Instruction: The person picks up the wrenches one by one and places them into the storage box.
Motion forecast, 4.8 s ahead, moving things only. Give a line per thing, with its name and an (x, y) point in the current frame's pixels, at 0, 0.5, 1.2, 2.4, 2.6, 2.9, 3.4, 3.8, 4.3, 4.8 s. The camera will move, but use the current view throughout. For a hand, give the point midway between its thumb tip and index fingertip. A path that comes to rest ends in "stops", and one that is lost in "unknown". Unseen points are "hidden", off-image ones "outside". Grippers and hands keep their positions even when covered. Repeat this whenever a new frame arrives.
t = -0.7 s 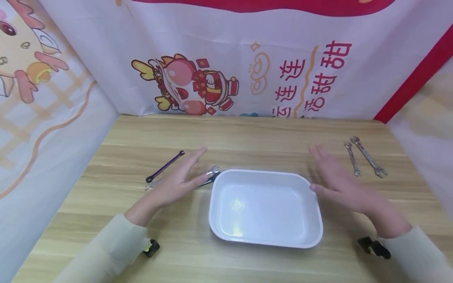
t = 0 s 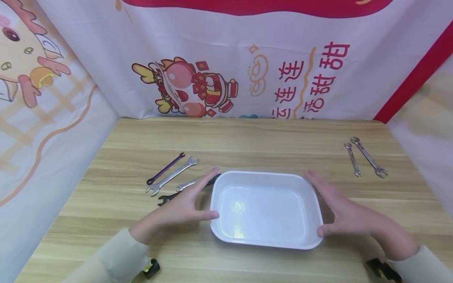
white plastic storage box: (266, 210) (267, 209) (270, 205) (279, 186) (280, 181) (280, 176) (278, 167) (277, 164) stops
left hand: (216, 190) (217, 198) (222, 195) (235, 176) (235, 172) (237, 168) (238, 159) (236, 157) (236, 157) (237, 153)
right hand: (306, 201) (303, 207) (306, 204) (313, 183) (313, 179) (312, 173) (309, 163) (306, 159) stops

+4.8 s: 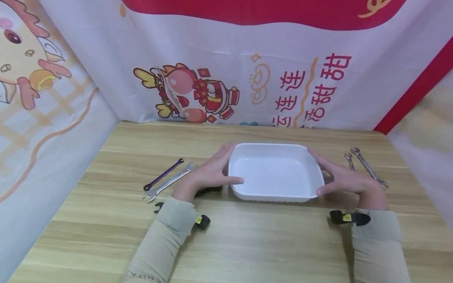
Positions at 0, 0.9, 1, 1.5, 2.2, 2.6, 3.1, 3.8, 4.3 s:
right hand: (306, 168) (307, 168) (307, 168) (307, 166) (331, 154) (344, 159) (345, 170) stops

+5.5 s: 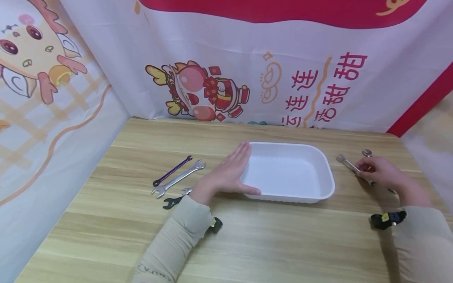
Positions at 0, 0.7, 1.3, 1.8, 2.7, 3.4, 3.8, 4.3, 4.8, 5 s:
small silver wrench: (356, 170) (354, 166) (348, 162) (343, 159) (321, 160) (302, 169) (293, 175) (286, 184) (283, 189) (283, 189)
right hand: (351, 172) (349, 167) (341, 162) (336, 161) (318, 163) (298, 172) (289, 178) (282, 186) (279, 190) (278, 190)

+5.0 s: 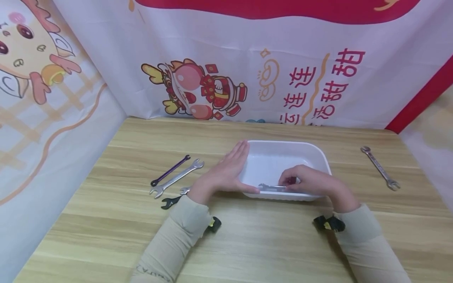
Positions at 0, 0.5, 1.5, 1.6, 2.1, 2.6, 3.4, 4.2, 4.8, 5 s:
right hand: (277, 189) (276, 190) (276, 188) (276, 188) (277, 183) (280, 174) (296, 164) (320, 160) (344, 158) (351, 159)

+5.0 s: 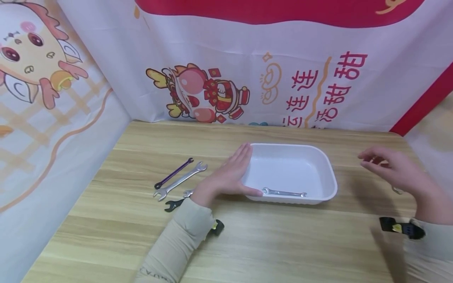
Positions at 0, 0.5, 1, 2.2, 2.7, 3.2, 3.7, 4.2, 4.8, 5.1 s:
right hand: (354, 162) (366, 166) (374, 167) (376, 167) (380, 170) (377, 174) (379, 172) (379, 171) (380, 168) (381, 165)

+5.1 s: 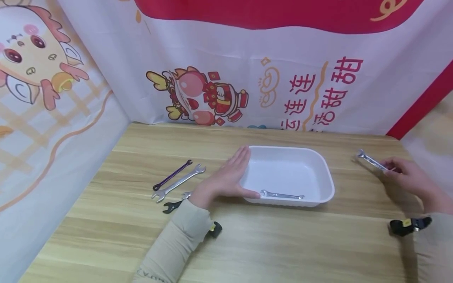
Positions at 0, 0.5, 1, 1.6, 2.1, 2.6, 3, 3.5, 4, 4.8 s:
larger silver wrench: (385, 170) (385, 167) (383, 164) (376, 162) (369, 160) (362, 158) (355, 156) (348, 155) (338, 155) (323, 158)
right hand: (377, 168) (378, 166) (377, 163) (370, 161) (362, 159) (353, 157) (348, 154) (341, 153) (332, 155) (317, 158)

